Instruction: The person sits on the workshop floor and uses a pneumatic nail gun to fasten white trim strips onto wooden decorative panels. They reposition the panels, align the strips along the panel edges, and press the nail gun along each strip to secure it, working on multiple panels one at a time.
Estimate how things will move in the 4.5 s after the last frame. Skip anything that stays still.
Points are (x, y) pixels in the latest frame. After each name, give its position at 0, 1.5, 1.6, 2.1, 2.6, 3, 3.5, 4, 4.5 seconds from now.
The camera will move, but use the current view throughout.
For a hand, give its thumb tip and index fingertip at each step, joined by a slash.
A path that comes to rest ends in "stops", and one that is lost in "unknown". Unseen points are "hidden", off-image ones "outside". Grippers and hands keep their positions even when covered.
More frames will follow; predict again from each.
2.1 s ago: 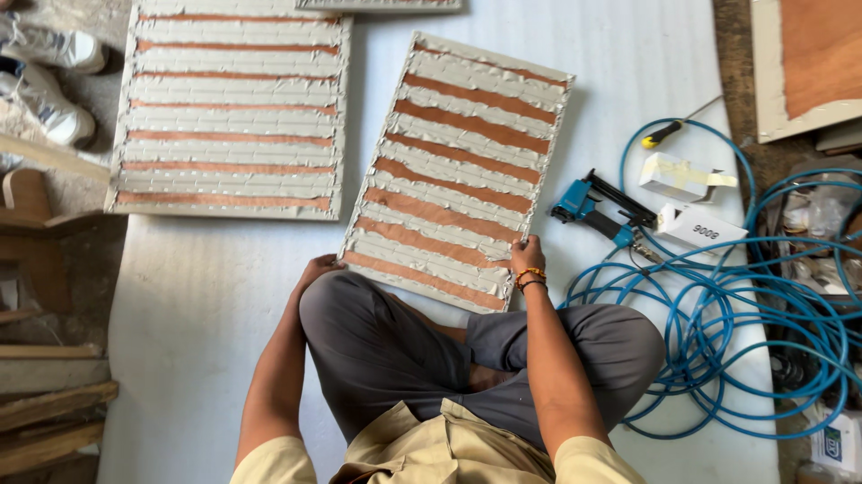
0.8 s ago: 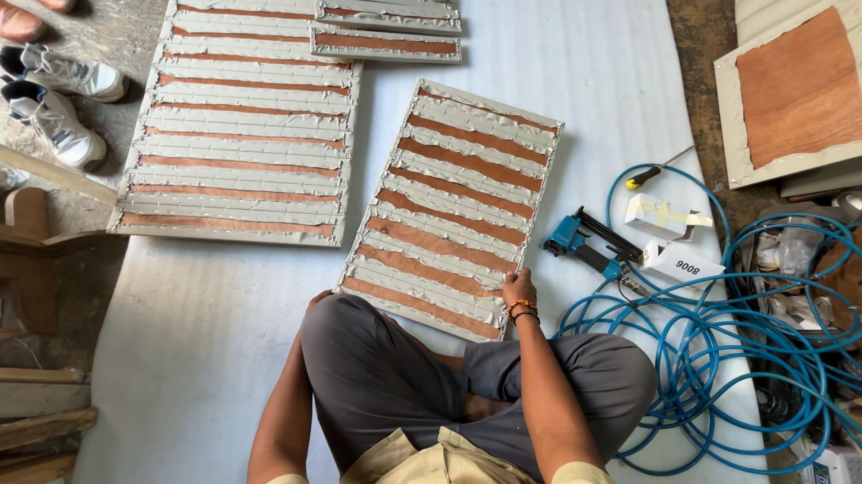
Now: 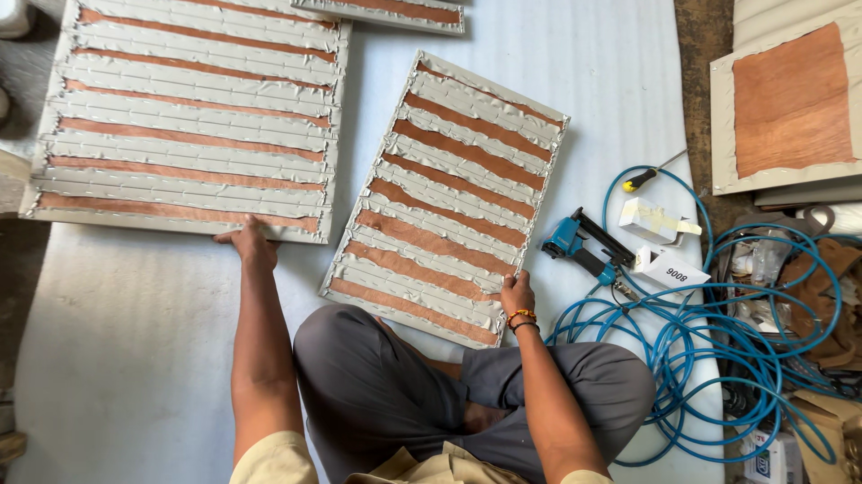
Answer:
medium wooden panel with white strips: (447, 202) (452, 200) (453, 200) (449, 206) (444, 206) (422, 201) (366, 219) (319, 244) (340, 235)
large wooden panel with white strips: (191, 105) (208, 50) (212, 46) (225, 42) stops
left hand: (250, 206)/(209, 235) (256, 123)/(215, 155) (256, 116)/(214, 147) (280, 137)/(253, 143) (335, 299)/(349, 299) (326, 269)/(331, 274) (243, 283)/(250, 294) (175, 308)/(179, 313) (246, 267)/(213, 251)
right hand: (507, 270)/(517, 267) (510, 283)/(519, 278) (510, 284)/(518, 280) (509, 274)/(516, 273) (492, 259)/(501, 265) (440, 273)/(442, 275) (403, 311)/(401, 310) (465, 259)/(472, 240) (471, 255)/(471, 251)

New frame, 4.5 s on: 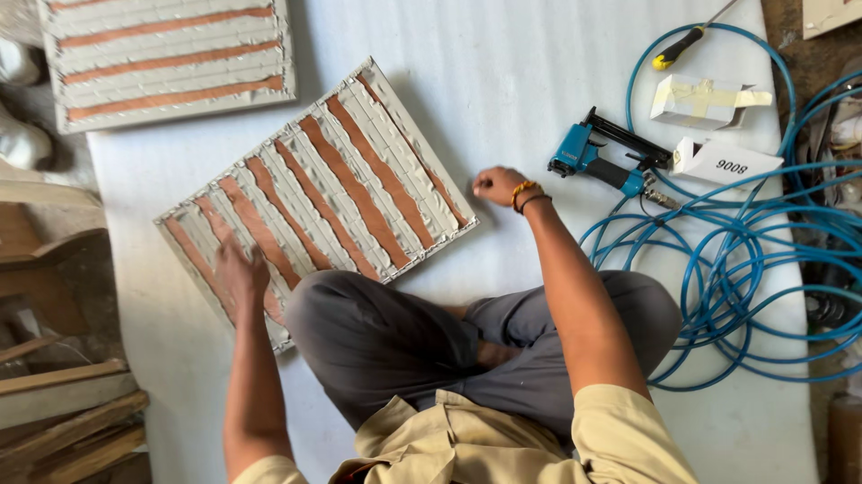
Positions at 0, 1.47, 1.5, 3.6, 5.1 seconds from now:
white trim strip with wide wood band: outside outside outside outside (459, 68)
white trim strip with thin wood line: hidden hidden hidden outside (433, 29)
white trim strip with thin wood line: hidden hidden hidden outside (457, 2)
left hand: (258, 244)/(227, 235) (371, 12)/(353, 5) outside outside (470, 106)/(463, 105)
right hand: (471, 191)/(473, 186) (513, 36)/(523, 27) (513, 37)/(523, 27) (513, 43)/(525, 28) (481, 137)/(496, 115)

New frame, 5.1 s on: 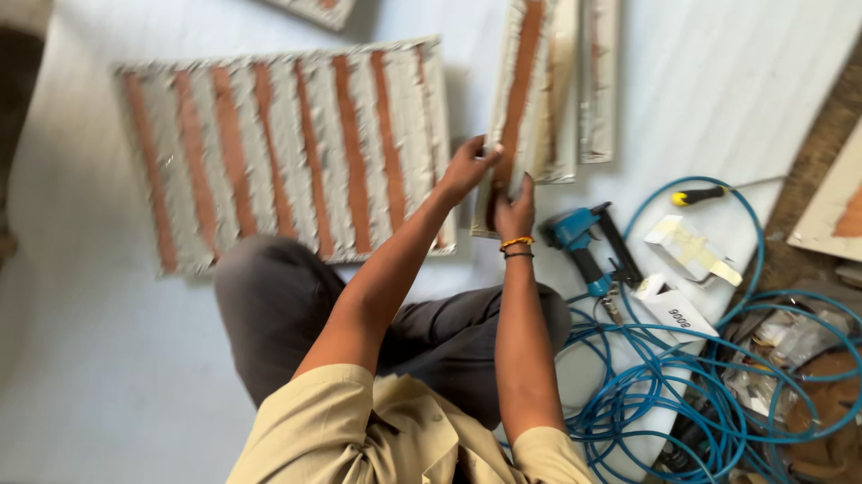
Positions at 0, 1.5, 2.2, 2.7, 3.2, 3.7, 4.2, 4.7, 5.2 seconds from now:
white trim strip with wide wood band: (516, 101) (478, 150) (539, 204) (466, 172) (477, 176) (475, 207) (477, 220) (477, 204) (475, 154)
left hand: (506, 144)/(499, 135) (456, 245)/(445, 171) (453, 248)/(443, 168) (457, 248)/(442, 174) (454, 246)/(443, 174) (459, 250)/(445, 177) (459, 249)/(446, 183) (462, 248)/(452, 174) (461, 250)/(485, 188)
right hand: (499, 176)/(523, 161) (481, 200)/(503, 184) (568, 167)/(569, 179) (497, 213)/(524, 192) (485, 244)/(494, 215) stops

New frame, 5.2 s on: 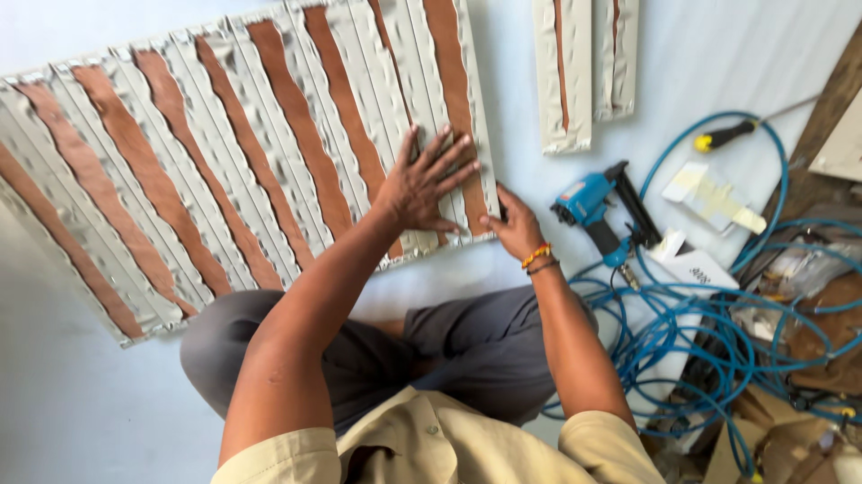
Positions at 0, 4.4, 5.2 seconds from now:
white trim strip with wide wood band: (455, 108) (475, 200) (475, 200)
blue pneumatic nail gun: (603, 212) (527, 296) (498, 272)
left hand: (462, 239)/(479, 161) (477, 220)/(503, 170) (490, 222)/(519, 171)
right hand: (483, 220)/(493, 182) (502, 335)/(508, 331) (488, 308)/(493, 307)

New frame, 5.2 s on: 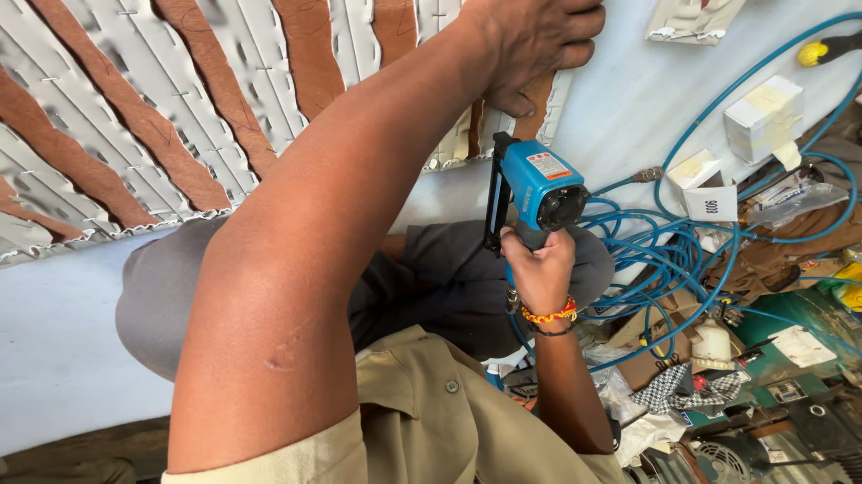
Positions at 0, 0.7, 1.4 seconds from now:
blue pneumatic nail gun: (532, 192) (557, 196) (554, 171)
left hand: (518, 109)/(578, 39) (542, 89)/(572, 43) (553, 83)/(569, 43)
right hand: (504, 229)/(511, 228) (526, 234)/(530, 234) (529, 211)/(529, 212)

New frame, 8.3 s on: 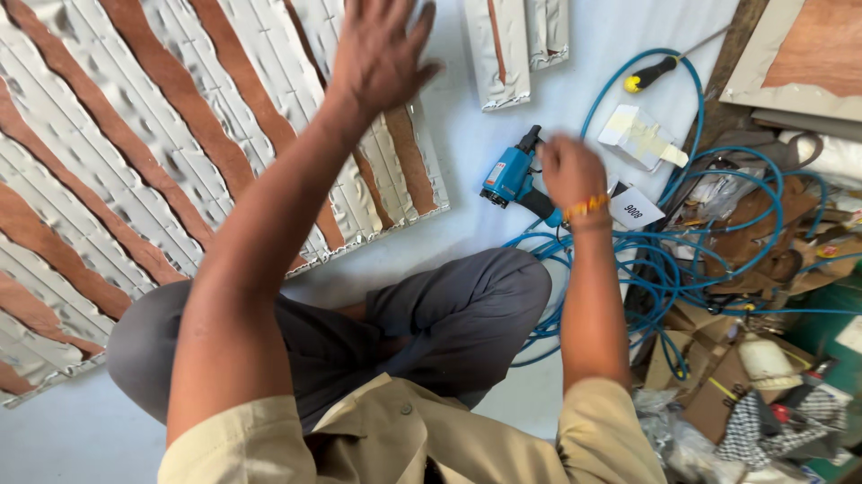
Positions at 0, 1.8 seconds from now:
right hand: (538, 154)/(546, 147) (589, 143)/(645, 122)

